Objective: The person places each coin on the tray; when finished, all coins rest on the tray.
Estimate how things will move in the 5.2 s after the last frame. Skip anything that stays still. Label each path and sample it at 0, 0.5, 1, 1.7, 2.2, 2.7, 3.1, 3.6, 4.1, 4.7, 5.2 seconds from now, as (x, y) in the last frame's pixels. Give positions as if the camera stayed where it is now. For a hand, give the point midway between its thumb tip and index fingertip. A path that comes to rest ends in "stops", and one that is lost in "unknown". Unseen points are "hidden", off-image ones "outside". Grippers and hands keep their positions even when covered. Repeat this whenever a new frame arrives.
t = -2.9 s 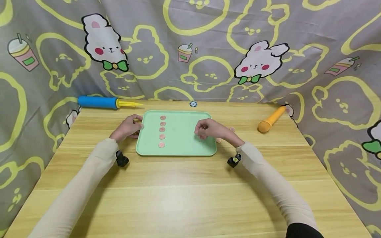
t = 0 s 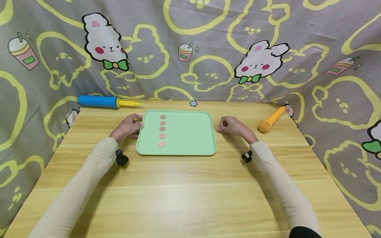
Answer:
copper coin: (218, 130) (204, 122) (189, 119) (174, 119) (171, 117) stops
right hand: (220, 129) (205, 123) (190, 119) (174, 119) (171, 117) (172, 117) (171, 117) (172, 118) (173, 119) (199, 116) (216, 122)

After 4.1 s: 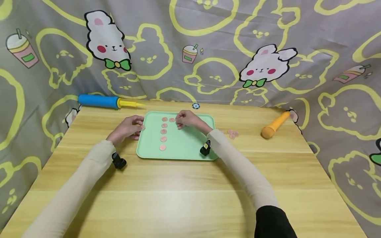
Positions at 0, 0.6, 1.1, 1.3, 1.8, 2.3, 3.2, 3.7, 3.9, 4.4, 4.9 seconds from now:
copper coin: (221, 133) (221, 133) (221, 133) (222, 134) (222, 133) (223, 130) (199, 125) (183, 124) (178, 125) (173, 125) (173, 126)
right hand: (176, 121) (201, 119) (219, 125) (222, 131) (222, 132) (224, 129) (199, 125) (182, 124) (177, 124) (174, 127) (174, 126)

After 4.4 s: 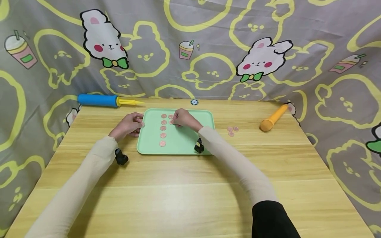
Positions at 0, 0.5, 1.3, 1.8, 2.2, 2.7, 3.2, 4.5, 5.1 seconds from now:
copper coin: (231, 134) (231, 134) (231, 134) (231, 134) (231, 134) (231, 134) (231, 134) (229, 129) (225, 127)
right hand: (173, 123) (173, 123) (175, 121) (191, 114) (204, 113) (216, 112) (223, 115) (229, 127) (228, 126)

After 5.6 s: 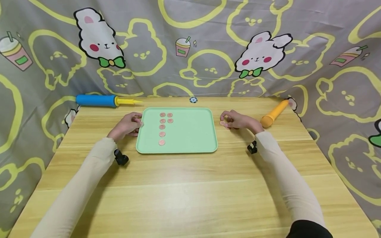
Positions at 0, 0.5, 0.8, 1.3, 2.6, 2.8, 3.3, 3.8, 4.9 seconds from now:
copper coin: (223, 124) (223, 122) (224, 121) (224, 120) (189, 116) (182, 118) (172, 124) (171, 125) (170, 127)
right hand: (223, 123) (224, 123) (224, 124) (224, 121) (188, 117) (182, 119) (173, 125) (171, 126) (219, 112)

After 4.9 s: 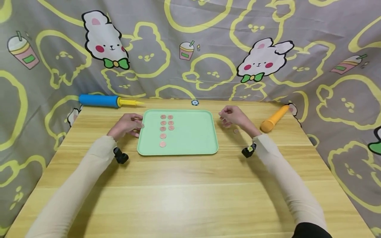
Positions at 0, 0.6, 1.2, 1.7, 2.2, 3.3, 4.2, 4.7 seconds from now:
copper coin: (227, 126) (227, 126) (228, 125) (226, 120) (209, 123) (180, 130) (172, 134) (172, 134)
right hand: (220, 115) (234, 120) (228, 124) (227, 116) (209, 118) (179, 131) (173, 135) (173, 135)

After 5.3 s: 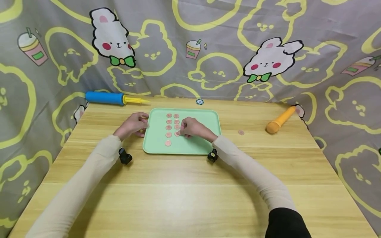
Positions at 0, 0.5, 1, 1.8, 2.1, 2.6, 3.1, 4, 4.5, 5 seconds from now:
copper coin: (241, 132) (241, 132) (241, 132) (242, 133) (241, 134) (240, 133) (236, 132) (210, 128) (191, 139) (179, 141)
right hand: (179, 134) (191, 126) (211, 125) (242, 129) (240, 133) (241, 133) (238, 132) (209, 129) (191, 139) (179, 143)

